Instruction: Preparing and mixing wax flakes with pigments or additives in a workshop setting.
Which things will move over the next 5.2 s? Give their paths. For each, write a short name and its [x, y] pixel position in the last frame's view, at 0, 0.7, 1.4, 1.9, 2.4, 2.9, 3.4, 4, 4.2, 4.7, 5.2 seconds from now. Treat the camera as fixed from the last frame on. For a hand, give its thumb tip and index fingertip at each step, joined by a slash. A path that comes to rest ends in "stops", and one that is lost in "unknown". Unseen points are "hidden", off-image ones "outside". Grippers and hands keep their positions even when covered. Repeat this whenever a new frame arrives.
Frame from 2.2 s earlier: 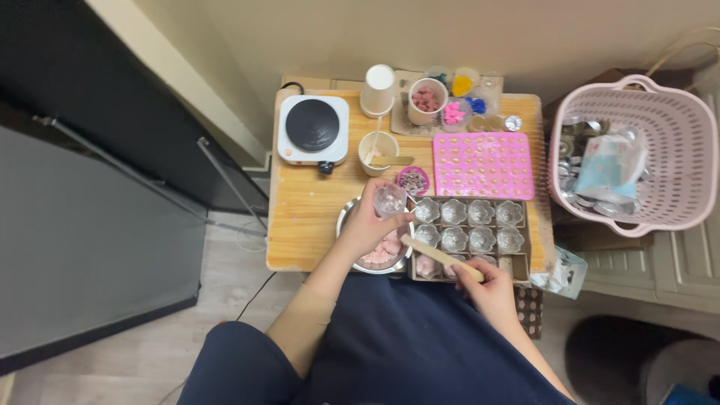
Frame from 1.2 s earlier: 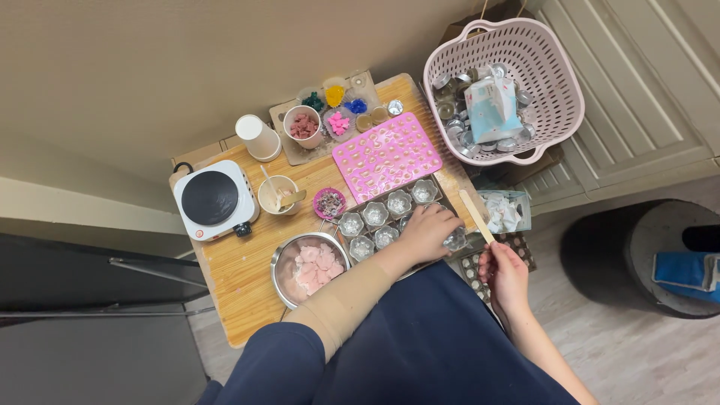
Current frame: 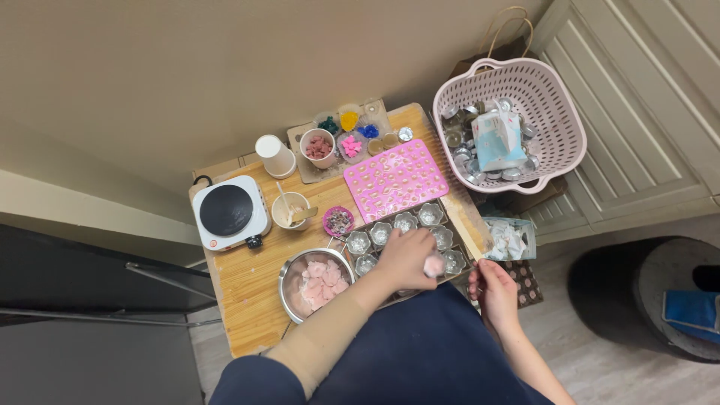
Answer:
wooden craft stick: [468, 240] [380, 238] [312, 248] [273, 272] [268, 282] hidden hidden [257, 292] [245, 317] [258, 303] [250, 314]
flower-shaped glass cup: [433, 266] [307, 252] [300, 263] [303, 261] [302, 266] [303, 279] [314, 284] [289, 282] [285, 279] [286, 288] [293, 291]
left hand: [431, 283]/[432, 252] [334, 258]/[314, 236] [324, 265]/[302, 250] [328, 264]/[309, 250] [329, 267]/[313, 258] [325, 272]/[305, 266] [333, 284]/[313, 276] [315, 283]/[296, 269] [314, 284]/[292, 268] [313, 290]/[289, 275] [321, 298]/[302, 279]
right hand: [485, 262]/[475, 264] [379, 244]/[377, 229] [360, 181]/[342, 220] [330, 247]/[335, 263] [314, 265]/[324, 273] [320, 230]/[330, 257] [301, 202]/[323, 242] [301, 256]/[322, 280] [314, 337]/[336, 325] [312, 309]/[343, 304] [313, 333]/[344, 318]

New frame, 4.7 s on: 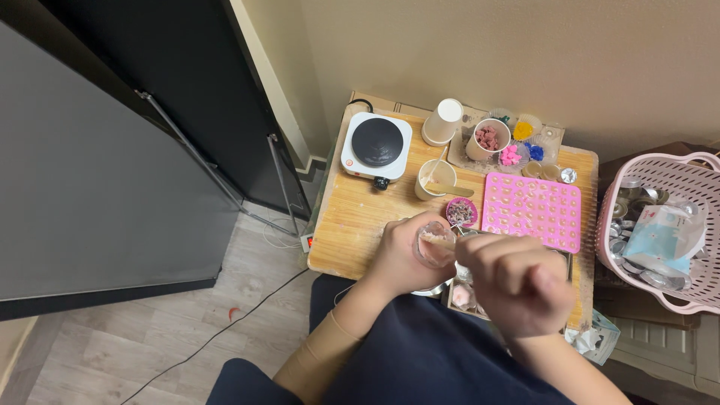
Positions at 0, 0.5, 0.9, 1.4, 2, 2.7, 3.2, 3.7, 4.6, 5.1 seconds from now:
wooden craft stick: [446, 243] [448, 249] [444, 249] [452, 235] [444, 231] [438, 239] [435, 242] [438, 257] [456, 268] [457, 250]
flower-shaped glass cup: [434, 244] [437, 251] [436, 256] [439, 253] [423, 244] [421, 250] [415, 243] [414, 247] [413, 238] [417, 243]
left hand: [460, 261]/[447, 235] [461, 273]/[455, 245] [456, 280]/[453, 251] [456, 275]/[455, 246] [435, 269]/[438, 240] [423, 276]/[429, 237] [414, 255]/[415, 234] [404, 257]/[420, 238] [418, 260]/[425, 233] [427, 264]/[423, 237]
right hand: [545, 285]/[526, 295] [564, 309]/[544, 310] [545, 250]/[525, 275] [538, 178]/[530, 220] [540, 252]/[524, 267] [481, 204]/[466, 231] [454, 236]/[443, 242] [451, 256]/[444, 262] [474, 283]/[468, 267] [488, 272]/[483, 258]

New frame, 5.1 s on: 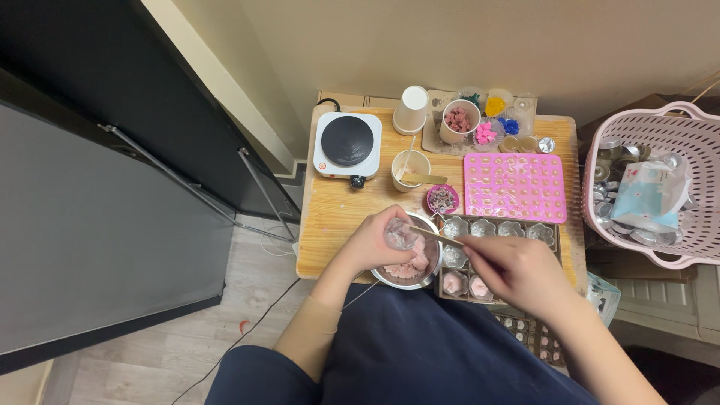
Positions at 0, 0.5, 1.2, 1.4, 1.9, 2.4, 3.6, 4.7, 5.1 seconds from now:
wooden craft stick: [436, 237] [425, 243] [437, 247] [440, 248] [436, 252] [434, 255] [436, 235] [421, 239] [434, 241]
flower-shaped glass cup: [401, 234] [405, 240] [410, 247] [412, 249] [412, 258] [408, 257] [408, 234] [389, 222] [366, 208]
left hand: [413, 254]/[405, 228] [417, 264]/[409, 237] [415, 270]/[414, 242] [419, 270]/[414, 241] [423, 272]/[422, 247] [420, 277]/[423, 249] [416, 245]/[416, 216] [404, 242]/[405, 209] [381, 222]/[374, 193]
right hand: [469, 255]/[463, 241] [454, 260]/[446, 243] [465, 266]/[458, 249] [460, 267]/[457, 250] [462, 257]/[452, 247] [463, 254]/[455, 249] [463, 255]/[458, 240] [455, 255]/[449, 239] [466, 258]/[463, 245]

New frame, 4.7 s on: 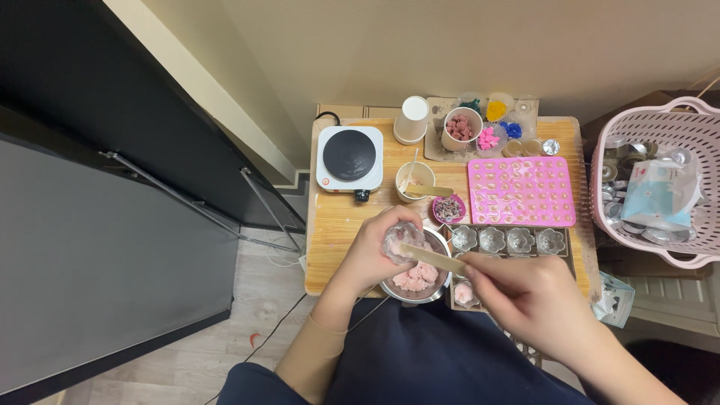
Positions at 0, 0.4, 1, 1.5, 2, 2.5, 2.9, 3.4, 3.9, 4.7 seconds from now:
wooden craft stick: [436, 260] [447, 257] [425, 264] [433, 272] [443, 282] [470, 263] [441, 262] [450, 267] [516, 234] [585, 282]
flower-shaped glass cup: [402, 242] [376, 226] [394, 257] [406, 253] [404, 253] [398, 252] [415, 256] [413, 255] [414, 245] [520, 299]
left hand: [418, 261]/[417, 229] [391, 239]/[383, 211] [403, 268]/[396, 244] [415, 269]/[403, 241] [415, 270]/[401, 241] [418, 265]/[405, 240] [440, 271]/[425, 240] [437, 274]/[422, 242] [436, 262]/[421, 233] [506, 311]/[532, 288]
right hand: [474, 277]/[466, 259] [482, 273]/[477, 260] [447, 290]/[437, 268] [452, 298]/[442, 276] [467, 309]/[456, 287] [496, 279]/[494, 270] [467, 282]/[466, 270] [478, 274]/[470, 266] [550, 253]/[540, 269] [591, 299]/[576, 302]

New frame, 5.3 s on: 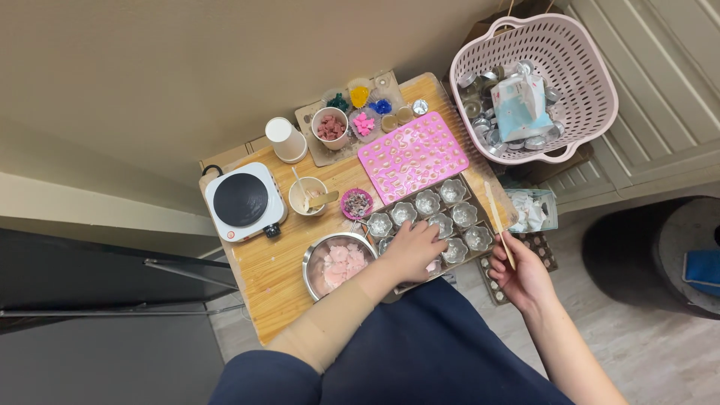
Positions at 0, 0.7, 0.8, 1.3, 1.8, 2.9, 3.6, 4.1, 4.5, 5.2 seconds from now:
wooden craft stick: [498, 223] [483, 224] [474, 221] [390, 222] [336, 262] [311, 280] [307, 296] [304, 287] [325, 279] [298, 292]
flower-shaped glass cup with pink wax: [432, 266] [431, 267] [435, 260] [379, 240] [324, 263] [332, 271] [343, 275] [337, 278] [345, 280] [335, 276]
left hand: [424, 271]/[441, 250] [424, 282]/[427, 256] [432, 280]/[433, 245] [388, 260]/[374, 220] [345, 273]/[331, 244] [359, 277]/[329, 255] [366, 283]/[340, 257] stops
right hand: [508, 233]/[498, 241] [492, 234]/[482, 242] [485, 232]/[475, 240] [419, 238]/[411, 237] [368, 255]/[369, 249] [429, 278]/[389, 303] [364, 391]/[386, 352] [368, 296]/[387, 295] [365, 234]/[382, 257] [367, 297]/[394, 297]

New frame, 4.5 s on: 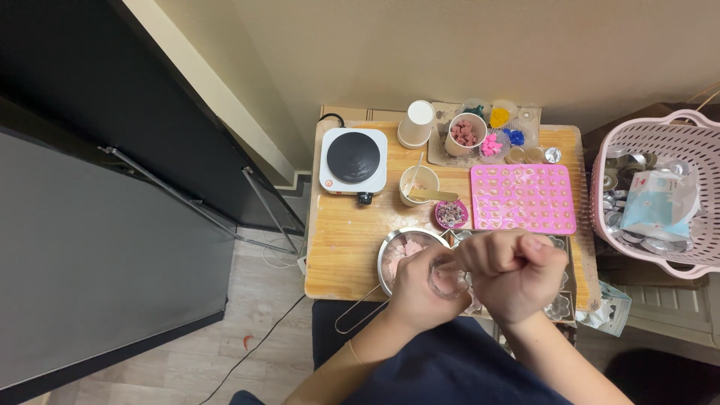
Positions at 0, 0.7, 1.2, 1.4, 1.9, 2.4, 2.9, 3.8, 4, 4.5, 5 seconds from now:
wooden craft stick: [452, 266] [457, 265] [455, 273] [458, 265] [454, 267] [448, 261] [459, 265] [470, 265] [454, 266] [459, 258] [448, 272]
flower-shaped glass cup with pink wax: [448, 276] [450, 267] [450, 270] [450, 275] [448, 266] [444, 265] [459, 284] [447, 259] [448, 256] [434, 256] [441, 260]
left hand: [467, 288]/[455, 259] [478, 284]/[462, 255] [474, 283]/[461, 253] [470, 290]/[462, 259] [476, 296]/[469, 260] [463, 293]/[466, 262] [476, 310]/[472, 290] [475, 289]/[458, 242] [475, 291]/[455, 240] [465, 289]/[450, 241] [470, 293]/[459, 253]
right hand: [532, 246]/[517, 274] [575, 304]/[549, 316] [554, 383]/[533, 355] [581, 287]/[552, 303] [584, 338]/[548, 326] [540, 258]/[525, 281] [503, 194]/[506, 236] [593, 375]/[566, 348] [542, 391]/[538, 356] [619, 334]/[578, 322] [527, 399]/[525, 367]

